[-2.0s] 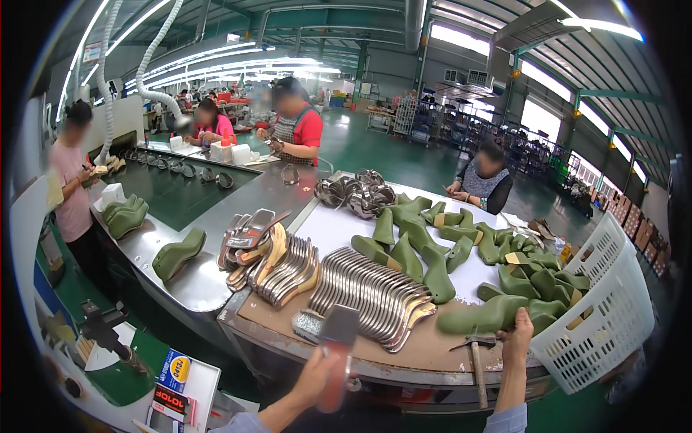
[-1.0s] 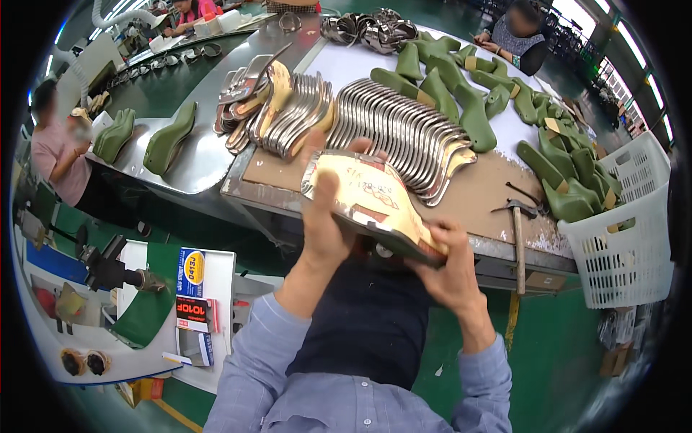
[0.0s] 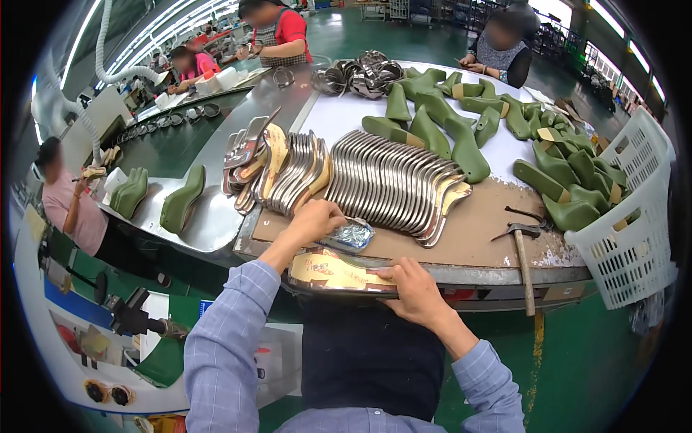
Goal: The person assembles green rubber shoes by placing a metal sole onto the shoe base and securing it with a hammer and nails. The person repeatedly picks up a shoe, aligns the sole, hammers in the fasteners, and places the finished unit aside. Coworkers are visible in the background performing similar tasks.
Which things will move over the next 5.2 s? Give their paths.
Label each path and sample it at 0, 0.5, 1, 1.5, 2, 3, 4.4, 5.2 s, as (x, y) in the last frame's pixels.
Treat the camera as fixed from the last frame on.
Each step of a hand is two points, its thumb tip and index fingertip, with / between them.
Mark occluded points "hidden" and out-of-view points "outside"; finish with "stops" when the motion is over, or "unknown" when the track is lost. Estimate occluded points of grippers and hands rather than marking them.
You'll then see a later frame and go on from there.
wooden-handled hammer: (522, 255) (522, 255) (526, 247) (497, 262) (479, 267) (578, 191) (507, 276) (507, 276)
black metal pincers: (529, 215) (529, 215) (529, 215) (529, 215) (529, 215) (529, 215) (480, 236) (470, 239)
left hand: (345, 222)/(339, 220) (384, 263)/(390, 249) (391, 273)/(387, 271) (392, 278)/(391, 273) (376, 299)/(381, 259) (374, 299)/(378, 269) (346, 206)/(348, 200) (389, 270)/(388, 262)
right hand: (385, 298)/(384, 273) (386, 300)/(385, 272) (530, 268)/(529, 251) (498, 305)/(503, 273) (483, 311)/(490, 281) (544, 284)/(567, 235) (482, 217)/(487, 218) (481, 219)/(486, 214)

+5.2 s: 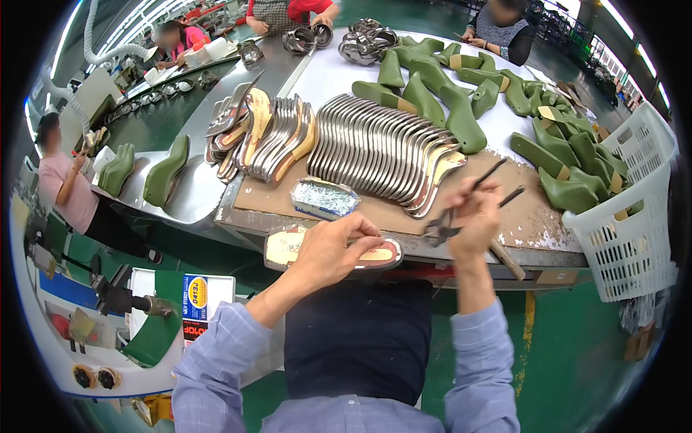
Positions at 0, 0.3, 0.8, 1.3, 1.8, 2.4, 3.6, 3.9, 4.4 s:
wooden-handled hammer: (500, 253) (473, 222) (486, 215) (457, 226) (459, 255) (513, 205) (491, 217) (490, 210) (495, 208)
black metal pincers: (463, 211) (507, 190) (520, 195) stops
green shoe last: (333, 262) (332, 265) (332, 265) (333, 261) (331, 263) (329, 263) (195, 150) (191, 186) (165, 164)
metal-edged sole: (333, 249) (333, 253) (332, 252) (332, 250) (333, 252) (330, 251) (224, 202) (207, 194) (175, 171)
green shoe last with sole: (165, 171) (165, 171) (165, 171) (165, 171) (165, 171) (165, 171) (165, 171) (165, 171) (142, 169)
left hand: (373, 241)/(372, 233) (381, 247)/(376, 244) (381, 251)/(374, 246) (383, 261)/(372, 237) (359, 276)/(364, 241) (360, 275)/(357, 242) (165, 152)/(161, 141) (191, 206)/(176, 210) (162, 189)/(149, 183)
right hand: (476, 190)/(482, 186) (489, 227)/(499, 200) (497, 263)/(498, 233) (474, 287)/(475, 255) (468, 305)/(479, 273) (509, 273)/(524, 241) (504, 248)/(508, 228) (504, 242)/(507, 224) (507, 239)/(513, 225)

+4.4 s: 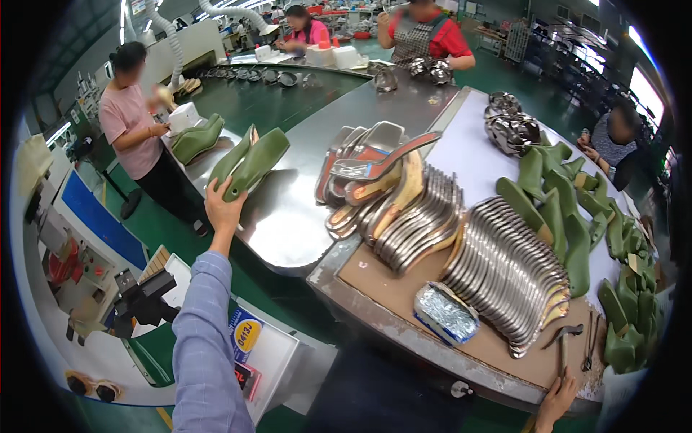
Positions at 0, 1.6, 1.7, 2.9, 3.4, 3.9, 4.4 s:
green shoe last: (619, 351) (619, 351) (619, 351) (611, 312) (474, 392) (449, 388) (435, 380)
metal-edged sole: (381, 160) (441, 280) (433, 282) (452, 341) (503, 337) (450, 359) (438, 356)
left hand: (244, 192)/(231, 177) (399, 324)/(408, 298) (389, 331)/(399, 302) (435, 344)/(440, 322) (453, 359)/(487, 358) (405, 335)/(406, 309) (445, 310)/(442, 297)
right hand: (559, 381)/(568, 370) (588, 303)/(602, 293) (591, 304)/(605, 293) (612, 314)/(604, 314) (464, 426)/(470, 378) (461, 397)/(490, 374) (451, 392)/(471, 370)

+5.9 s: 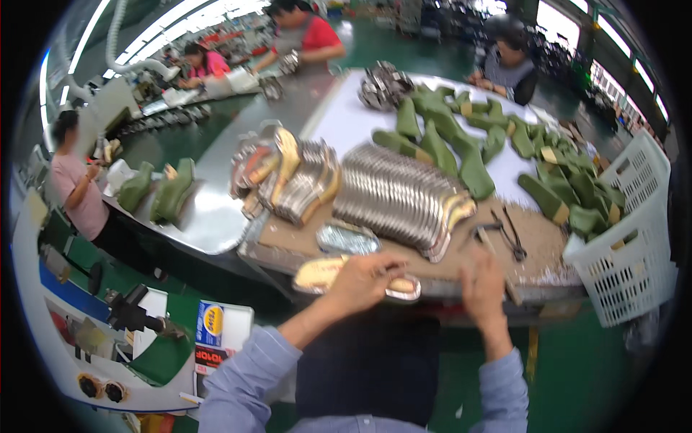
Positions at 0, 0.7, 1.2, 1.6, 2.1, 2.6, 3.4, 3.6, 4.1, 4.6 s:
wooden-handled hammer: (492, 251) (498, 263) (471, 277) (492, 280) (501, 272) (543, 227) (496, 263) (493, 256) (497, 258) (491, 256)
green shoe last: (355, 290) (362, 293) (361, 292) (364, 292) (363, 293) (361, 294) (366, 298) (296, 208) (194, 203) (195, 195)
metal-edged sole: (355, 278) (364, 281) (364, 280) (369, 281) (367, 282) (364, 282) (363, 283) hidden hidden hidden
left hand: (403, 272)/(404, 261) (406, 279)/(402, 278) (409, 286)/(402, 281) (381, 302)/(382, 269) (384, 302)/(380, 272) (385, 302)/(378, 270) (393, 308)/(400, 268) (303, 206)/(281, 170) (208, 216)/(191, 220) (214, 188)/(218, 167)
right hand: (463, 271)/(472, 250) (498, 308)/(504, 282) (478, 328)/(485, 298) (491, 334)/(502, 306) (502, 333)/(517, 303) (537, 303)/(558, 262) (505, 292)/(507, 272) (505, 290)/(507, 273) (509, 290)/(511, 274) (504, 291)/(505, 275)

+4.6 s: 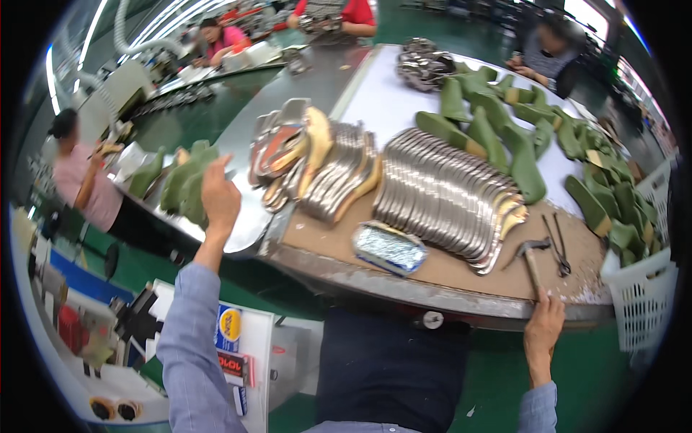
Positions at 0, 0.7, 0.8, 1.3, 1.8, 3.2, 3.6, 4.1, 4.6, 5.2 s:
green shoe last: (522, 165) (522, 165) (522, 165) (521, 158) (557, 184) (390, 320) (396, 318) (393, 312) (397, 316) (406, 324)
metal-edged sole: (365, 179) (385, 167) (383, 162) (382, 68) (379, 197) (394, 306) (396, 302) (392, 301) (398, 306) (411, 314)
left hand: (225, 179)/(229, 155) (371, 178)/(368, 167) (362, 174)/(364, 160) (357, 98)/(364, 79) (406, 212)/(391, 184) (337, 278)/(327, 257) (398, 247)/(390, 238) (403, 236)/(399, 230) (437, 272)/(435, 258) (450, 311)/(442, 304)
right hand: (541, 306)/(544, 289) (543, 294)/(560, 275) (546, 262)/(564, 242) (517, 198)/(539, 169) (580, 222)/(554, 209) (440, 326)/(446, 290) (438, 325)/(447, 296) (436, 324)/(441, 293) (436, 325)/(442, 294) (537, 291)/(547, 271)

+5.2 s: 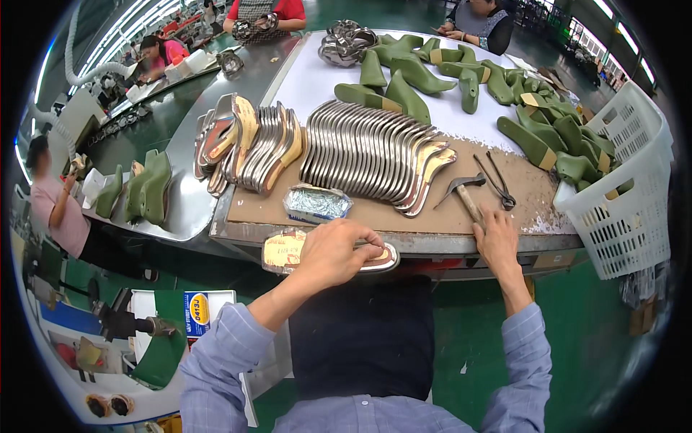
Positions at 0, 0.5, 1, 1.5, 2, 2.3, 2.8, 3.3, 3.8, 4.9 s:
wooden-handled hammer: (469, 205) (467, 230) (458, 235) (477, 261) (429, 256) (609, 253) (519, 231) (466, 226) stops
black metal pincers: (497, 184) (497, 184) (497, 184) (497, 184) (497, 184) (497, 184) (497, 184) (502, 181) (497, 199) (496, 178)
left hand: (377, 250)/(370, 246) (377, 253)/(369, 247) (372, 268)/(366, 235) (349, 277)/(354, 243) (356, 275)/(355, 244) (356, 277)/(355, 246) (356, 277)/(352, 247) (318, 203)/(312, 195) (295, 179)/(291, 181) (372, 249)/(367, 244)
right hand: (479, 225)/(484, 204) (476, 269)/(480, 240) (466, 288)/(474, 255) (475, 307)/(487, 275) (449, 300)/(452, 269) (538, 326)/(565, 281) (504, 276)/(525, 248) (498, 199)/(503, 193) (474, 194)/(468, 202) (483, 194)/(496, 177)

